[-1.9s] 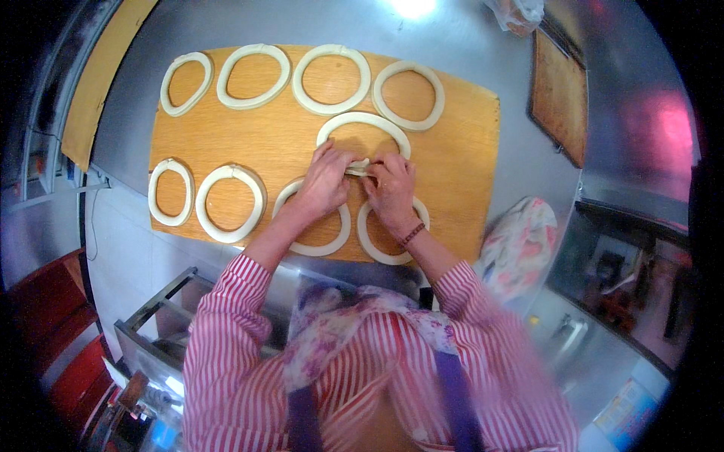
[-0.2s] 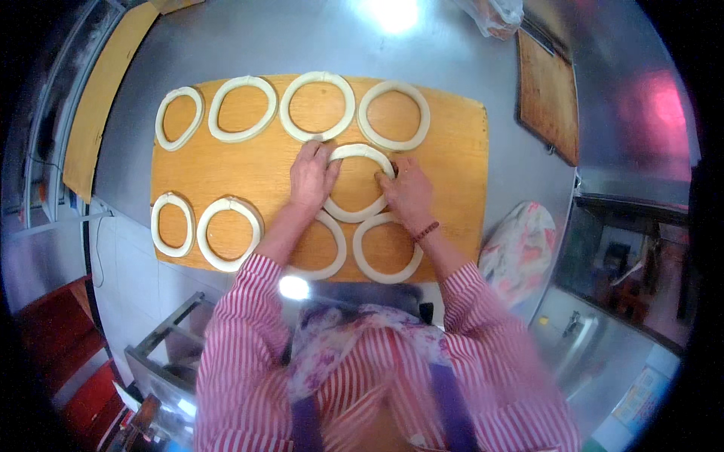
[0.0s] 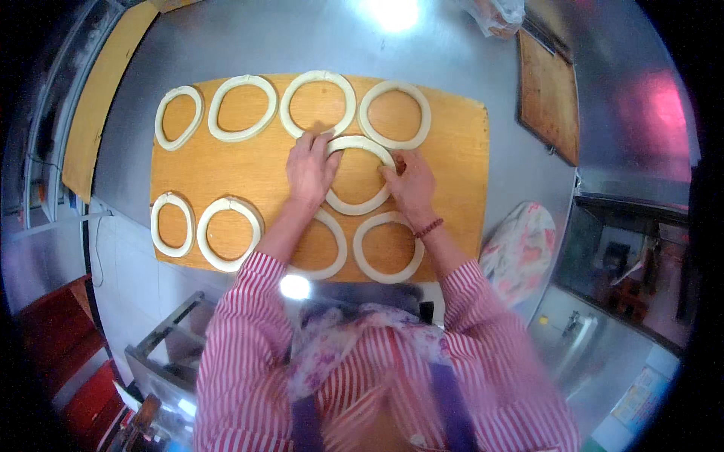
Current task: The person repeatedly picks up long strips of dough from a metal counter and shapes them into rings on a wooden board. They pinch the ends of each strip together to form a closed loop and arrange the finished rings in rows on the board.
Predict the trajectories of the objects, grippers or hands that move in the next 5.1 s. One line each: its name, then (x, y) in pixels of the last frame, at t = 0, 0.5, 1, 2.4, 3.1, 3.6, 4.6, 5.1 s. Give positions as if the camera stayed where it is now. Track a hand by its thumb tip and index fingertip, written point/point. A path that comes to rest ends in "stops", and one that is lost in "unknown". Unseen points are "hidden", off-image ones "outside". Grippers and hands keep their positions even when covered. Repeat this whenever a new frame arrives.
dough ring: (360, 141) (349, 136) (376, 140) stops
dough strip formed into a ring: hidden hidden hidden (285, 420) (287, 422) (289, 427) (210, 332) (205, 141)
left hand: (336, 153)/(331, 139) (358, 213)/(355, 197) (272, 359)/(253, 358) (305, 424)/(304, 426) (321, 429)/(320, 431) (301, 428)/(297, 432) (192, 373)/(185, 367) (174, 177)/(166, 172)
right hand: (381, 171)/(395, 157) (377, 170)/(395, 150) (303, 226)/(297, 217) (266, 411)/(266, 412) (252, 410)/(251, 410) (281, 420)/(280, 423) (254, 292)/(251, 285) (265, 169)/(277, 159)

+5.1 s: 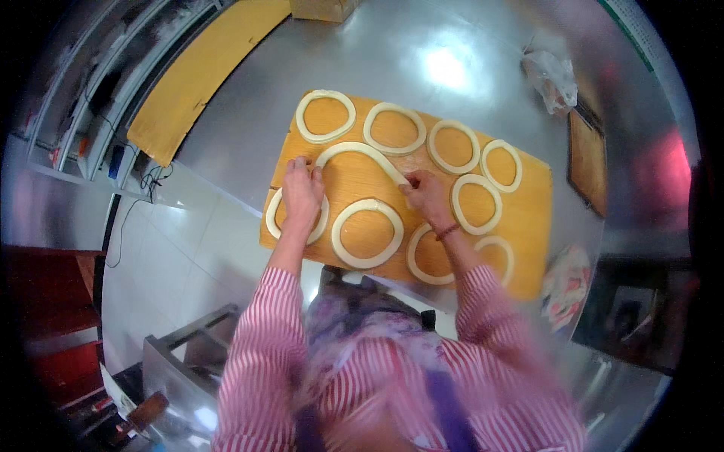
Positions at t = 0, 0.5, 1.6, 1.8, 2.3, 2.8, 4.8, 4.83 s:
left hand: (313, 170)/(303, 162) (315, 165)/(309, 154) (339, 203)/(347, 192) (343, 203)/(349, 193) (341, 182)/(344, 181) (356, 199)/(353, 189) (342, 193)/(347, 180) (343, 193)/(348, 180)
right hand: (403, 186)/(410, 181) (388, 185)/(394, 184) (367, 204)/(362, 193) (364, 205)/(361, 193) (354, 196)/(352, 175) (369, 195)/(367, 184) (360, 196)/(360, 190) (360, 197)/(360, 191)

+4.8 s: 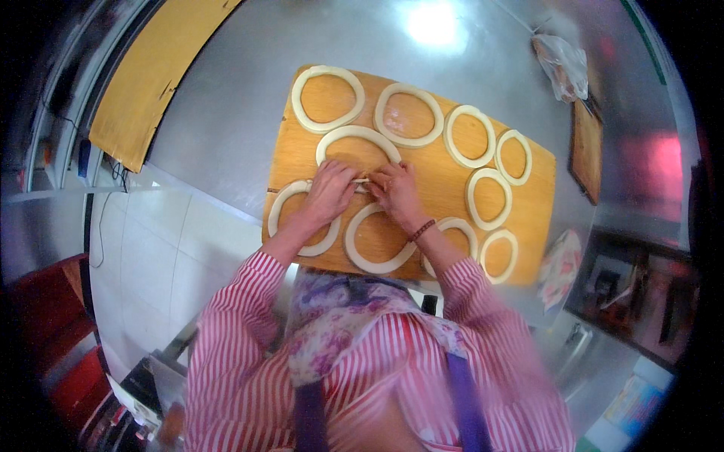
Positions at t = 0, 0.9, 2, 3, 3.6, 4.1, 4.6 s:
dough strip formed into a ring: (358, 131) (357, 130) (361, 132) (363, 150) (372, 141) (372, 140) (376, 135)
left hand: (352, 186)/(358, 172) (360, 187)/(360, 177) (362, 203)/(372, 185) (316, 158)/(327, 145) (360, 152)/(361, 135) (359, 153)/(366, 138) (362, 142)/(370, 125)
right hand: (370, 188)/(369, 180) (375, 183)/(373, 180) (397, 197)/(397, 185) (406, 175)/(411, 159) (379, 157)/(389, 149) (374, 156)/(386, 148) (383, 166)/(396, 154)

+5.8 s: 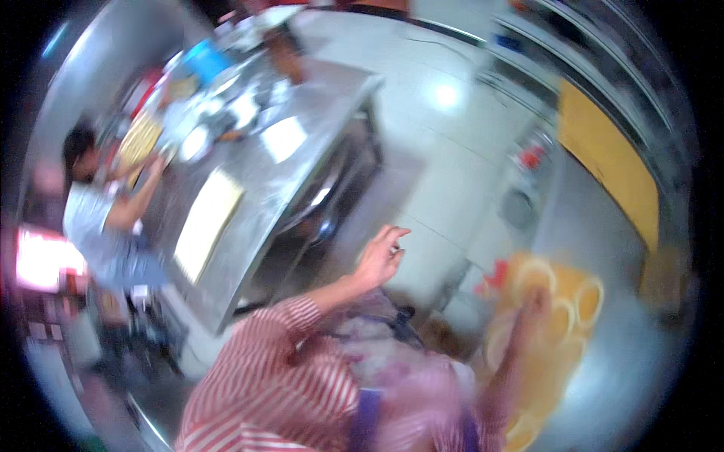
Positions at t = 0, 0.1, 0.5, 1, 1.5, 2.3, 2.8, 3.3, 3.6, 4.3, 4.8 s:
dough strip formed into a ring: hidden hidden (224, 240) (228, 248) (236, 252) (238, 247) (247, 252) (244, 243) (258, 244) (541, 380) (552, 370)
left hand: (399, 251)/(405, 231) (355, 244)/(353, 221) (244, 240)/(226, 227) (256, 251)/(240, 238) (238, 276)/(229, 266) (230, 292)/(223, 287) (228, 303)/(221, 297) (226, 296)/(220, 287) (217, 263)/(217, 257) (535, 338)/(544, 327) (542, 356)/(551, 349)
right hand: (528, 289)/(531, 283) (485, 269)/(487, 261) (260, 230)/(251, 214) (262, 230)/(252, 216) (254, 230)/(249, 230) (270, 205)/(262, 204) (233, 292)/(227, 290) (280, 206)/(278, 204) (305, 239)/(306, 237) (515, 415)/(518, 413) (518, 381)/(519, 388)

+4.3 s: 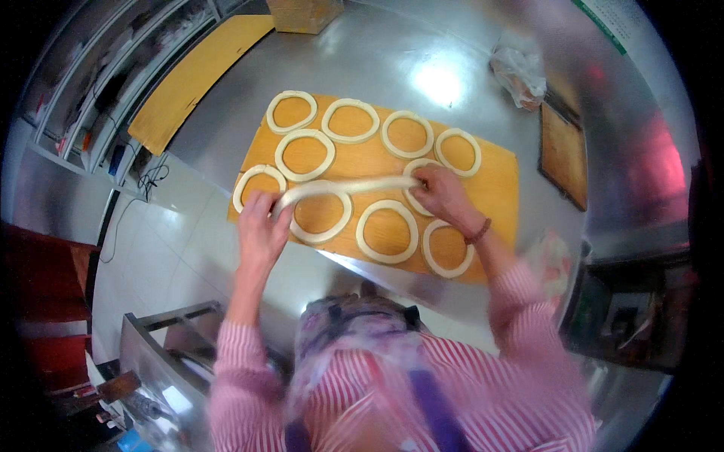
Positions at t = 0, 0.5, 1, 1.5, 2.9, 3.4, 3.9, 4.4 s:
dough strip formed into a ring: (345, 186) (377, 144) (380, 152) (380, 150) (372, 150) stops
left hand: (289, 210)/(279, 199) (359, 161)/(352, 150) (354, 161)/(355, 155) (358, 167)/(372, 151) (362, 203)/(365, 194) (365, 183)/(366, 180) (378, 199)/(373, 187) (380, 199)/(377, 194)
right hand: (411, 195)/(412, 188) (388, 185)/(400, 179) (401, 181)/(410, 178) (398, 204)/(391, 193) (379, 203)/(377, 192) (374, 197)/(375, 175) (389, 196)/(388, 187) (389, 194)/(390, 188)

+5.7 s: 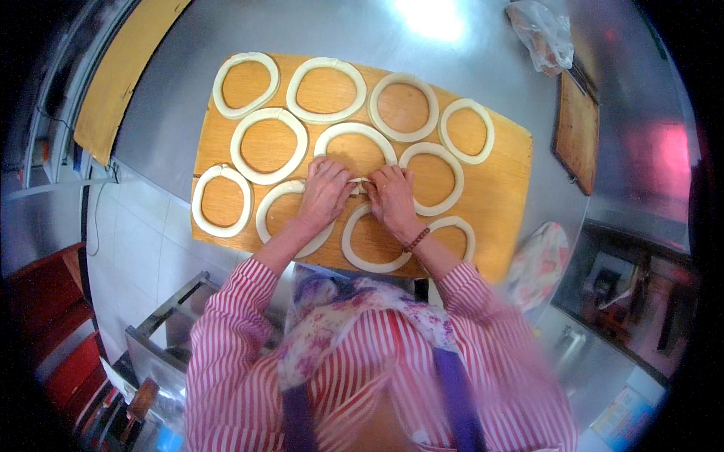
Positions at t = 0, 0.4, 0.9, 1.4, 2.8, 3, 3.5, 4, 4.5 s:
left hand: (351, 185)/(349, 179) (354, 187)/(353, 180) (344, 187)/(351, 176) (345, 196)/(350, 186) (333, 191)/(344, 169) (338, 186)/(352, 165) (358, 210)/(368, 184) (333, 148)/(326, 124) (315, 166)/(325, 154)
right hand: (368, 186)/(369, 180) (367, 188)/(365, 181) (360, 193)/(363, 185) (369, 200)/(369, 188) (359, 194)/(361, 186) (360, 195)/(362, 190) (385, 186)/(389, 179) (383, 157)/(394, 148) (400, 176)/(396, 159)

